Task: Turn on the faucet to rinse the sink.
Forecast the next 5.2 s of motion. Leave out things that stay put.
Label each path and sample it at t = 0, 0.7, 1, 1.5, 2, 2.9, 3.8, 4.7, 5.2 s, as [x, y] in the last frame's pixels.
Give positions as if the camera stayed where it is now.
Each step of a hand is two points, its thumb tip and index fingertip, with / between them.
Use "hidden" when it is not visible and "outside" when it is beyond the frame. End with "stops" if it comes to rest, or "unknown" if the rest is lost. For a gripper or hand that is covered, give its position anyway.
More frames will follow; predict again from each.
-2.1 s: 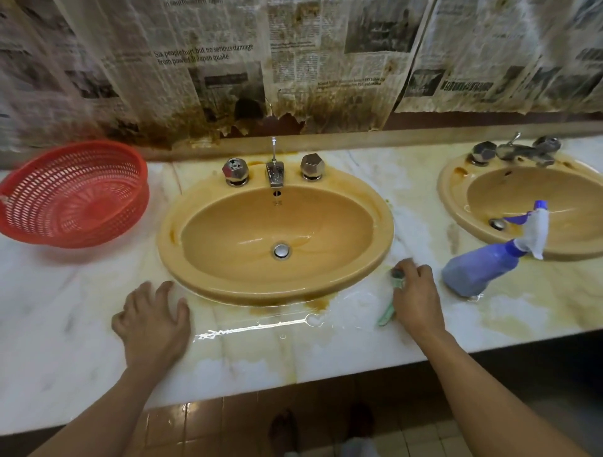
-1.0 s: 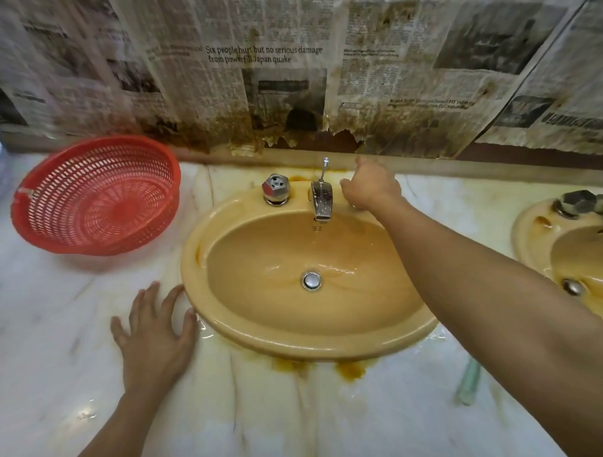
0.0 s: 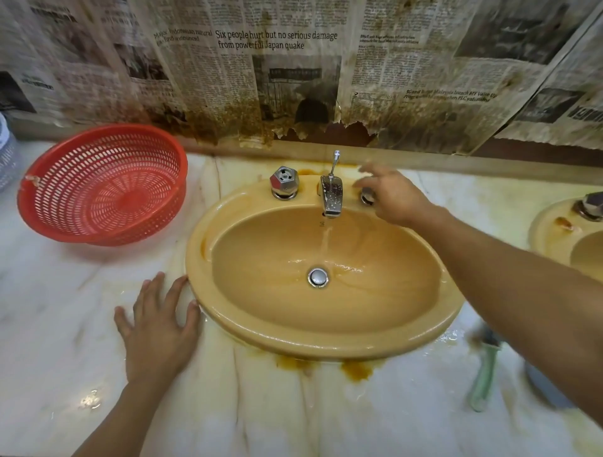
left hand: [192, 303]/[182, 281] [293, 280]/[301, 256] [297, 286]/[310, 264] [302, 288]/[310, 269] [287, 279]/[295, 258] [260, 265]/[272, 240] [297, 316]/[299, 302] [350, 332]/[346, 324] [239, 275]/[253, 255]
right hand: [376, 196]/[360, 188] [335, 221]/[312, 239] [342, 213]/[327, 248] [341, 212]/[320, 249] [332, 216]/[303, 246] [324, 225]/[306, 229] [314, 271]/[309, 292] [362, 267]/[362, 285] [304, 227]/[279, 240]

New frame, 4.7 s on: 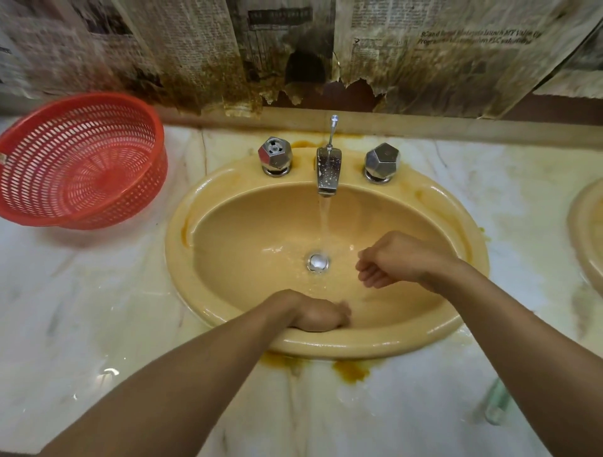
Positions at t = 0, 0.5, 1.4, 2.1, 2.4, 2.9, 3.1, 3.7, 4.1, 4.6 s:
left hand: [347, 326]/[345, 316] [227, 261]/[244, 238] [297, 293]/[298, 262] [296, 235]/[311, 240] [329, 223]/[346, 224] [326, 189]/[364, 212] [307, 185]/[342, 206] [311, 185]/[345, 196] [320, 192]/[361, 218] [328, 204]/[355, 215]
right hand: [362, 253]/[362, 274] [297, 207]/[268, 222] [336, 212]/[313, 220] [404, 253]/[402, 272] [394, 262]/[404, 283] [361, 239]/[344, 208] [380, 274]/[362, 248] [362, 229]/[338, 210] [381, 256]/[361, 234] [369, 298]/[356, 269]

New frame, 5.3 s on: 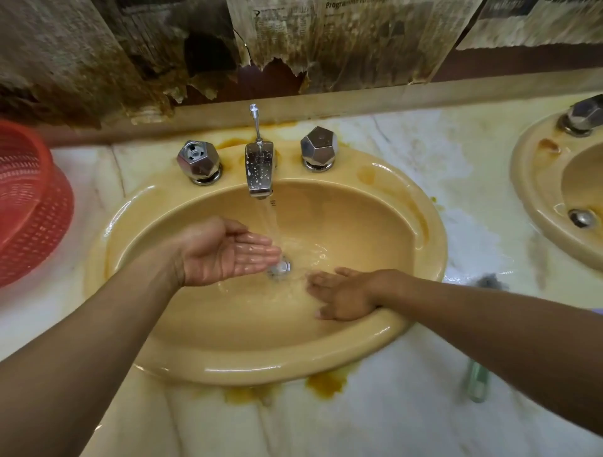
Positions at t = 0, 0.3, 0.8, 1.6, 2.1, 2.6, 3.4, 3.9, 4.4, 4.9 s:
left hand: [250, 234]/[274, 247] [287, 204]/[311, 212] [264, 242]/[284, 261] [244, 223]/[265, 242] [283, 232]/[308, 248] [270, 235]/[291, 241] [170, 240]/[167, 210] [220, 190]/[254, 150] [214, 217]/[266, 156] [225, 195]/[253, 141]
right hand: [311, 314]/[306, 286] [305, 327]/[300, 317] [274, 332]/[272, 326] [293, 326]/[302, 323] [347, 275]/[331, 244] [345, 263]/[325, 244] [294, 195]/[279, 198] [306, 158]/[293, 171] [304, 180]/[280, 190] [293, 197]/[270, 213]

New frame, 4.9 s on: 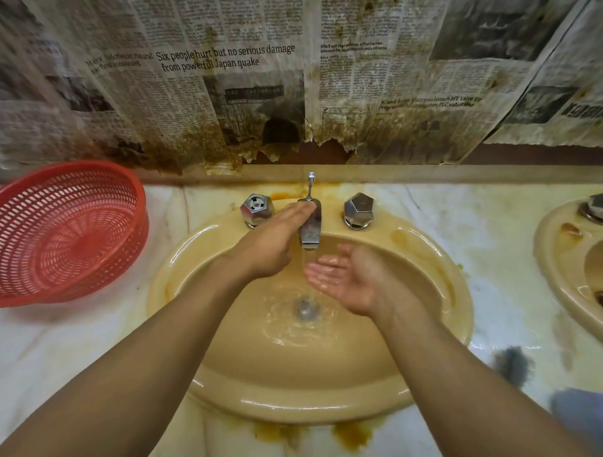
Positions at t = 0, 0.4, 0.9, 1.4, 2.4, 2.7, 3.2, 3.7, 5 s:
left hand: [276, 241]/[306, 200] [273, 258]/[290, 209] [275, 263]/[285, 215] [286, 247]/[288, 203] [298, 173]/[308, 196] [310, 186]/[322, 202] [277, 182]/[287, 205] [249, 194]/[260, 195] [249, 244]/[240, 208]
right hand: [336, 251]/[315, 263] [354, 219]/[335, 223] [345, 246]/[325, 255] [351, 210]/[332, 217] [327, 248]/[313, 252] [329, 253]/[308, 259] [353, 191]/[335, 201] [356, 234]/[335, 234] [259, 190]/[246, 195]

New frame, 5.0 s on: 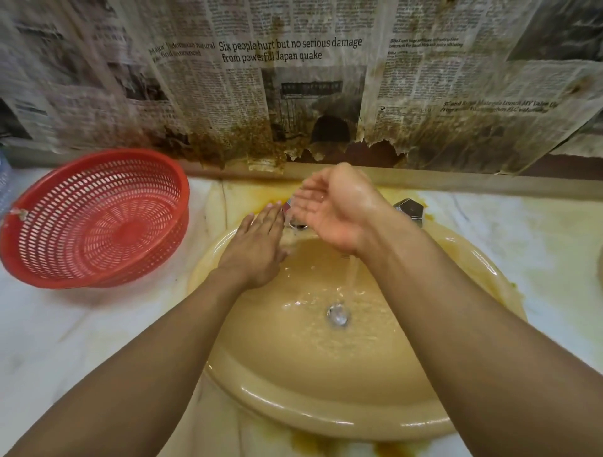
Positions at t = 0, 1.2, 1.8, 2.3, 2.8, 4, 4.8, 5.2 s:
left hand: [287, 244]/[281, 206] [239, 277]/[213, 235] [239, 278]/[227, 229] [241, 274]/[234, 231] [219, 347]/[207, 302] [233, 396]/[229, 337] [245, 414]/[244, 343] [301, 443]/[264, 376]
right hand: [314, 189]/[296, 193] [363, 269]/[349, 263] [367, 272]/[348, 265] [260, 242]/[244, 254] [350, 265]/[332, 261] [252, 324]/[242, 348] [333, 281]/[312, 283] [304, 350]/[291, 382]

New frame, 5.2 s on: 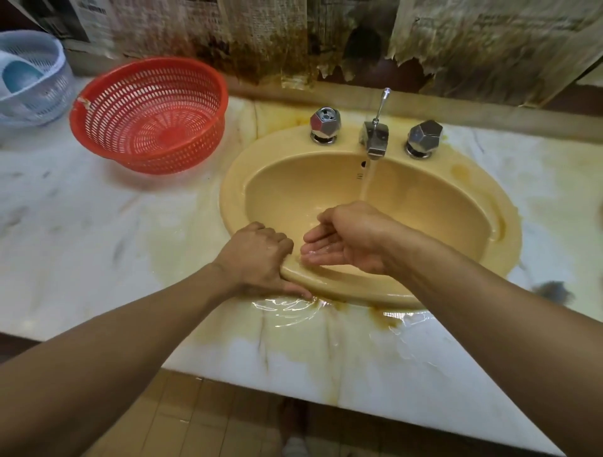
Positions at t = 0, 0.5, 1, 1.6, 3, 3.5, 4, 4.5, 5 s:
left hand: [311, 296]/[283, 256] [381, 313]/[340, 280] [266, 271]/[269, 235] [294, 290]/[274, 248] [275, 223]/[271, 228] [292, 236]/[284, 244] [346, 262]/[348, 275] [341, 229]/[350, 233] [363, 190]/[378, 198]
right hand: [321, 220]/[309, 243] [409, 215]/[391, 235] [385, 178]/[362, 179] [353, 216]/[333, 228] [416, 206]/[388, 215] [366, 190]/[345, 196] [443, 268]/[433, 262] [470, 305]/[512, 281] [482, 291]/[513, 279]

